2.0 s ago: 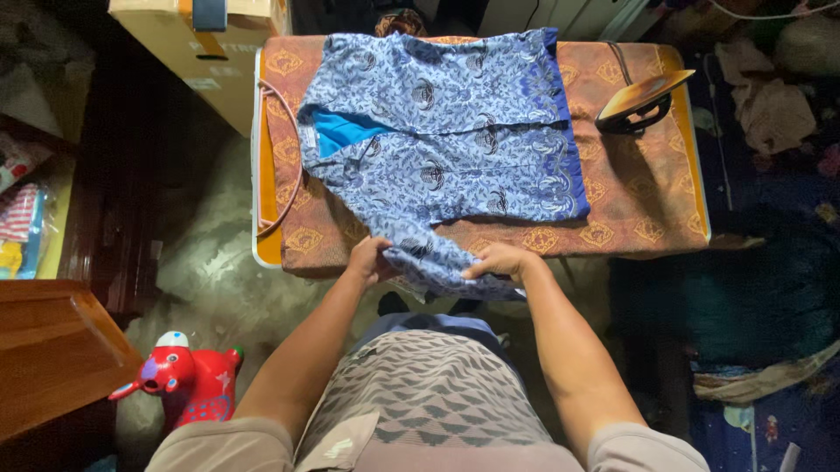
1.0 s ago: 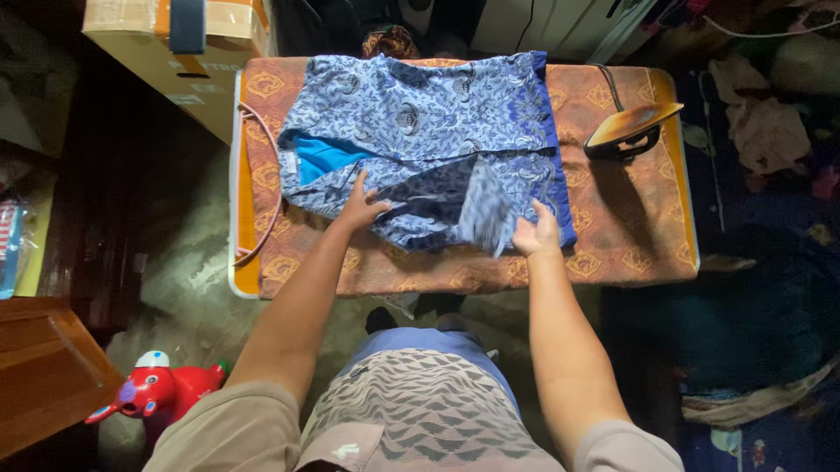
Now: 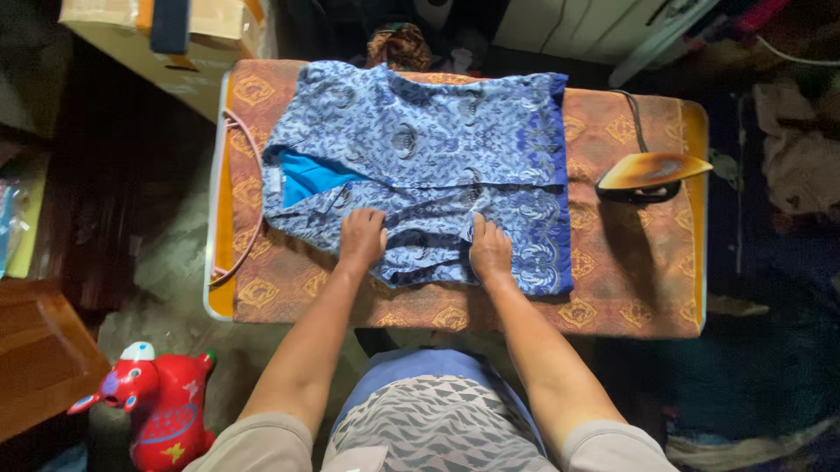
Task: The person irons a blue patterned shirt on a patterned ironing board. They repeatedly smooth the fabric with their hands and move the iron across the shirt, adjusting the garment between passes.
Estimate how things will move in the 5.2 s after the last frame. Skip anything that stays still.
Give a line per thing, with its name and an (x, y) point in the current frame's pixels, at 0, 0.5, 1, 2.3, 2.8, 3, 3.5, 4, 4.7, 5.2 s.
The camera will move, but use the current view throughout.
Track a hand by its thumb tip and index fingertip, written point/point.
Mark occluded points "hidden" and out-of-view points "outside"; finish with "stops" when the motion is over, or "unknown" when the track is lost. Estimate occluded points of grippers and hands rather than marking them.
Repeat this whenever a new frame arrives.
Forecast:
left hand: (385, 231)/(383, 216) (371, 203)/(371, 200) (356, 225)/(348, 212) (337, 219)/(333, 218) (347, 211)/(340, 214) (343, 209)/(334, 215) (346, 212)/(328, 217) (377, 251)/(372, 233) (334, 234)/(331, 223) (329, 222)/(329, 213)
right hand: (480, 237)/(478, 214) (564, 191)/(564, 200) (396, 261)/(408, 277) (400, 270)/(401, 278) (400, 271)/(403, 282) (398, 273)/(402, 284) (402, 282)/(409, 293) (383, 272)/(392, 264) (388, 290)/(392, 273) (397, 297)/(400, 294)

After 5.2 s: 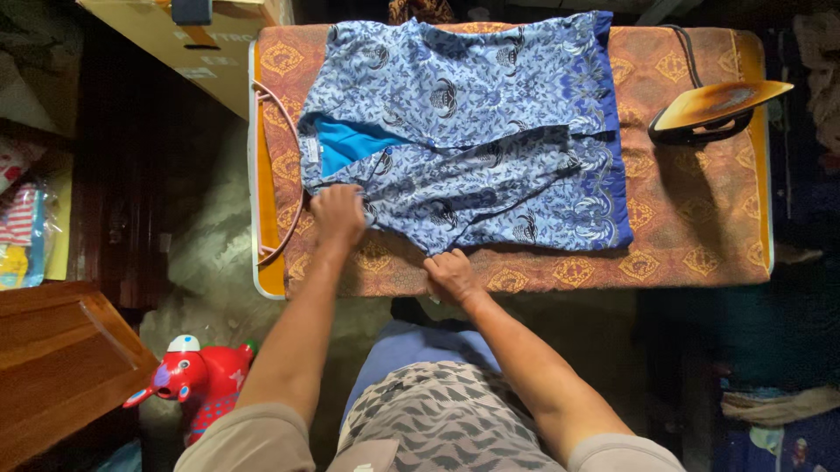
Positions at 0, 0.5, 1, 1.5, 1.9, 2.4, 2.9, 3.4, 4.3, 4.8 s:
blue patterned shirt: (462, 138) (469, 134) (454, 139) (454, 139) (454, 139) (442, 139) (469, 144) stops
clothes iron: (713, 113) (713, 113) (713, 113) (713, 113) (713, 113) (713, 113) (670, 147) (721, 125) (565, 128) (562, 137)
left hand: (359, 200)/(358, 191) (394, 232)/(370, 202) (449, 237)/(430, 191) (489, 206)/(456, 162) (499, 202)/(482, 142) (557, 197)/(538, 134) (606, 200)/(617, 146) (578, 183)/(580, 136) (481, 202)/(465, 162) (494, 224)/(465, 156)
right hand: (432, 275)/(434, 272) (431, 261)/(427, 247) (462, 238)/(469, 210) (515, 185)/(527, 159) (516, 162)/(531, 128) (605, 168)/(611, 165) (650, 156)/(646, 156) (674, 146)/(682, 132) (534, 150)/(551, 142) (532, 164)/(551, 161)

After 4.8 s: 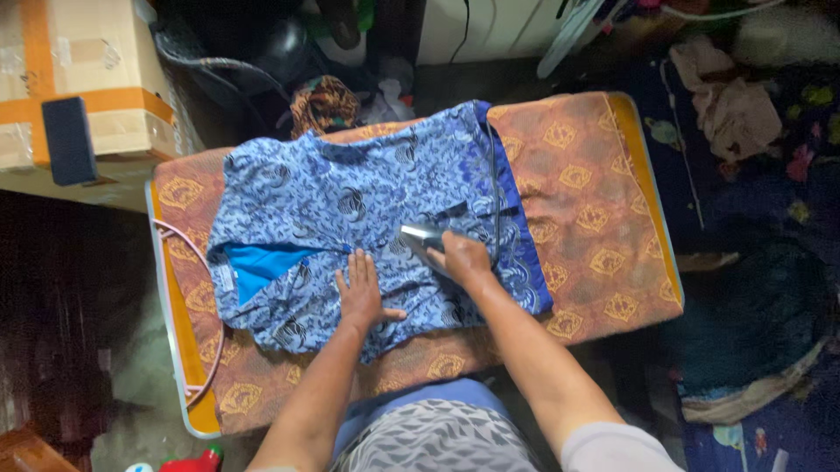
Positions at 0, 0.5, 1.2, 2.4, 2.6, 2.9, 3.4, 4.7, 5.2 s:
clothes iron: (433, 248) (456, 229) (443, 240) (408, 276) (395, 283) (383, 278) (346, 293) (306, 313) (303, 316)
left hand: (406, 318)/(364, 254) (402, 320)/(360, 255) (401, 328)/(378, 285) (384, 328)/(333, 291) (381, 337)/(325, 293) (371, 340)/(311, 296) (349, 342)/(287, 303) (279, 316)/(270, 317) (274, 317)/(269, 318)
right hand: (429, 253)/(447, 246) (451, 227)/(473, 225) (439, 241)/(457, 227) (411, 283)/(422, 264) (399, 289)/(412, 270) (389, 285)/(403, 266) (356, 294)/(369, 276) (327, 313)/(341, 295) (325, 318)/(338, 298)

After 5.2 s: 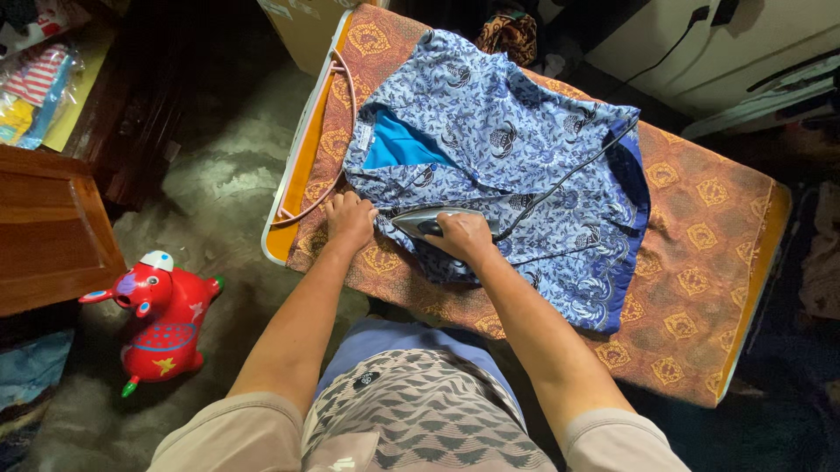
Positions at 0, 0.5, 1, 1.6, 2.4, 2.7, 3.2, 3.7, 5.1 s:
clothes iron: (433, 223) (431, 223) (441, 243) (470, 264) (516, 242) (543, 239) (580, 232) (596, 213) (591, 208)
left hand: (376, 211)/(369, 210) (374, 210)/(366, 209) (375, 210)/(368, 210) (373, 216)/(365, 213) (454, 280)/(437, 224) (457, 283)/(438, 223) (445, 271)/(437, 219) (484, 266)/(457, 204) (486, 263)/(448, 204)
right hand: (427, 237)/(446, 227) (422, 234)/(441, 227) (437, 251)/(451, 242) (463, 279)/(477, 268) (508, 249)/(525, 245) (538, 243)/(556, 238) (574, 233)/(590, 230) (594, 212)/(610, 211) (585, 207)/(602, 207)

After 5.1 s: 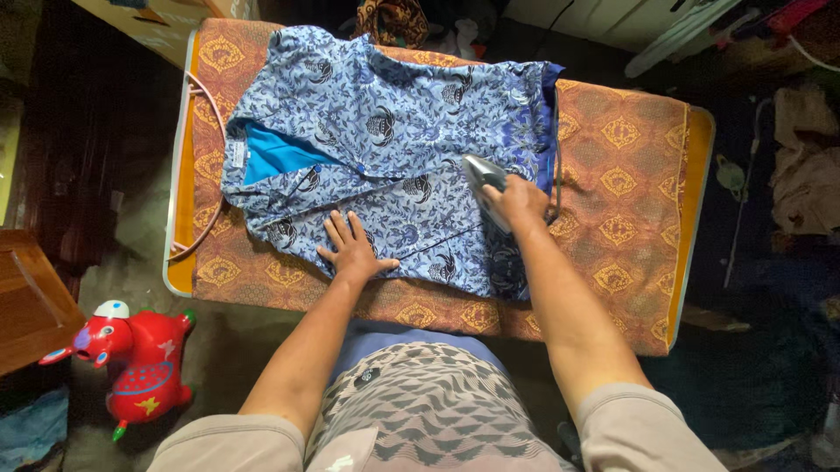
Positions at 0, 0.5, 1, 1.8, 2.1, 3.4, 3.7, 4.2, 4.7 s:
clothes iron: (491, 187) (438, 209) (405, 201) (359, 209) (364, 227) (553, 215) (584, 204) (608, 200) (626, 199)
left hand: (398, 266)/(347, 214) (371, 263)/(317, 215) (364, 264)/(311, 215) (310, 244)/(302, 205) (302, 235)/(291, 199) (423, 213)/(438, 184) (483, 207)/(507, 180) (516, 198)/(541, 172) (530, 202)/(557, 179)
right hand: (483, 188)/(504, 184) (433, 218)/(452, 208) (405, 214)/(422, 202) (362, 223)/(378, 207) (369, 239)/(383, 224) (561, 194)/(559, 204) (605, 194)/(594, 202) (627, 199)/(607, 199) (641, 200)/(625, 200)

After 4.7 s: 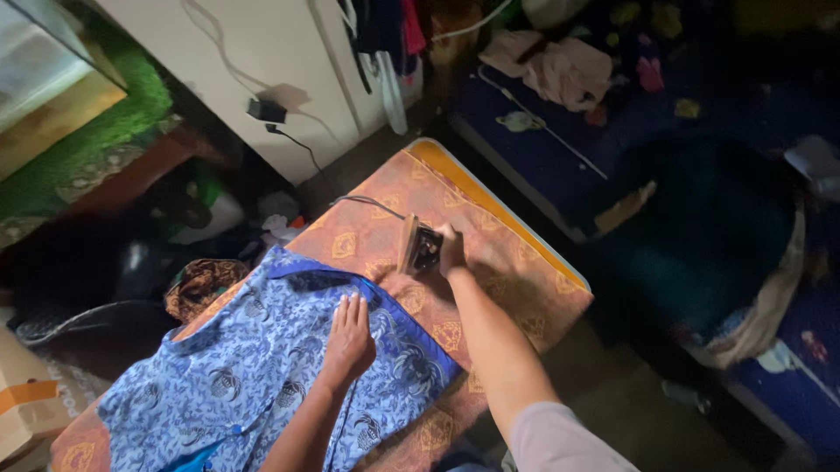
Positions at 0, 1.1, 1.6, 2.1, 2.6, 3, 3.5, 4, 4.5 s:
blue patterned shirt: (269, 387) (269, 387) (269, 387) (271, 398) (286, 394) (286, 394) (302, 361) (304, 364) (270, 390)
clothes iron: (421, 248) (418, 259) (409, 236) stops
left hand: (362, 332)/(360, 298) (359, 321)/(355, 289) (289, 368)/(278, 340) (262, 417)/(232, 400) (247, 405)/(217, 395) (201, 443)/(140, 438) (201, 438)/(134, 433) (210, 444)/(145, 437) (208, 447)/(143, 440)
right hand: (440, 227)/(432, 237) (456, 242)/(453, 248) (343, 347)/(347, 346) (276, 298)/(277, 273) (228, 365)/(204, 349) (142, 388)/(128, 371) (131, 347)/(145, 334) (138, 333)/(161, 321) (90, 330)/(92, 335)

